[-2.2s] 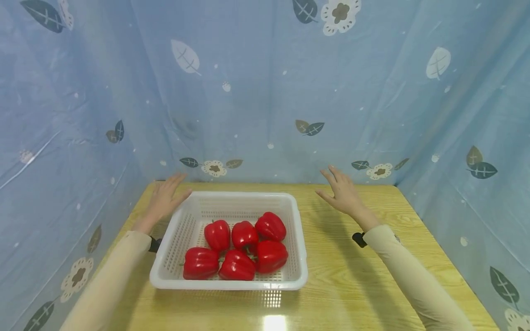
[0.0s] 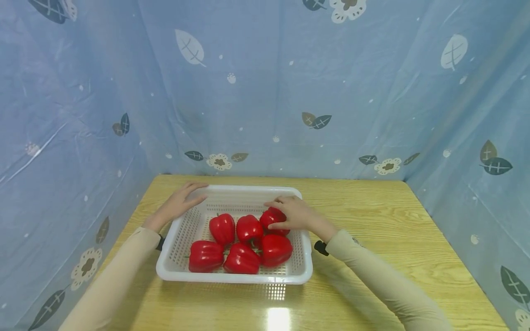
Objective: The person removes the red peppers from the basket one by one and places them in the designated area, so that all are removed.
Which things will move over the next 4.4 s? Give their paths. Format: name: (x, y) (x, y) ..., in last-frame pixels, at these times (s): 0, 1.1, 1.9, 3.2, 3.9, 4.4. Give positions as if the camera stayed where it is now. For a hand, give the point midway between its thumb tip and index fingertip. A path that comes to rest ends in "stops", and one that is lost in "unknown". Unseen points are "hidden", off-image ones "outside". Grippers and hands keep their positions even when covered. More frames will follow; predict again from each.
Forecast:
red bell pepper: (275, 221) (273, 215) (286, 195) (334, 194) (356, 205) (366, 209)
right hand: (267, 217) (269, 211) (288, 190) (341, 191) (363, 201) (374, 207)

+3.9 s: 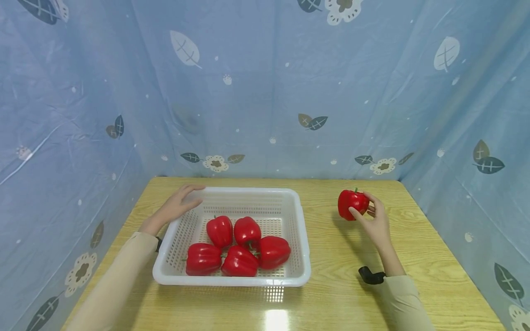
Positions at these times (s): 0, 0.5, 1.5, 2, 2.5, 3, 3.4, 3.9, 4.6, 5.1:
red bell pepper: (353, 205) (362, 209) (366, 211) stops
right hand: (360, 201) (370, 207) (374, 208) (374, 207) (375, 204) (369, 197) (357, 189) (332, 189) (296, 197) (277, 203)

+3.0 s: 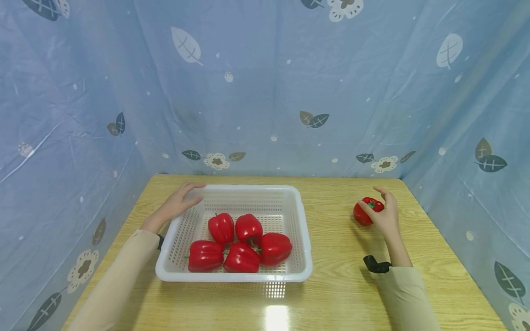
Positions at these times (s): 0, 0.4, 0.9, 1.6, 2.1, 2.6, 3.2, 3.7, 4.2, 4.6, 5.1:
right hand: (370, 195) (358, 188) (333, 187) (297, 195) (278, 200) (259, 205) (247, 214) (247, 221) (247, 227) (247, 226) (250, 219)

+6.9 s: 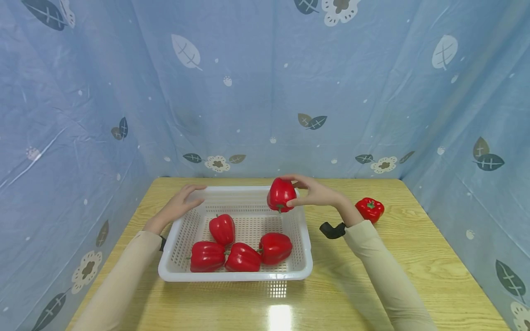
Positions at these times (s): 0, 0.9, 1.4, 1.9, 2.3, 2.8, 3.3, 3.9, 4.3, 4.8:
red bell pepper: (282, 195) (305, 183) (319, 189) (331, 200) (336, 208) stops
right hand: (286, 193) (312, 181) (326, 186) (336, 196) (340, 204) (338, 210) (340, 211) (339, 209) (337, 200) (326, 187)

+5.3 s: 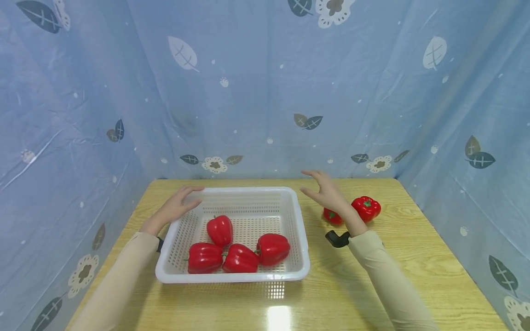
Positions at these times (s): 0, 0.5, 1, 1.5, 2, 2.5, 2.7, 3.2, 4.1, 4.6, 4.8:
red bell pepper: (219, 230) (219, 230) (219, 230) (219, 230) (219, 230) (219, 230) (219, 230) (219, 229) (221, 230) (219, 224) (218, 219)
right hand: (302, 180) (279, 180) (260, 183) (247, 186) (234, 196) (223, 207) (221, 212) (218, 224) (222, 226) (221, 218) (222, 213)

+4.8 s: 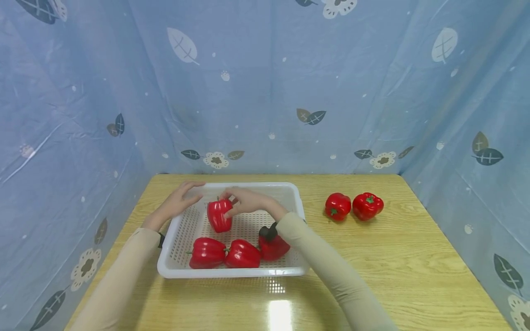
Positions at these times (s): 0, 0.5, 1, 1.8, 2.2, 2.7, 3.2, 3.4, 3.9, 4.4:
red bell pepper: (219, 215) (227, 206) (241, 199) (266, 187) (281, 183) (299, 184) (311, 185) (314, 188) (314, 198) (312, 205)
right hand: (223, 210) (230, 201) (245, 193) (272, 182) (288, 179) (306, 179) (318, 180) (320, 183) (319, 193) (316, 200)

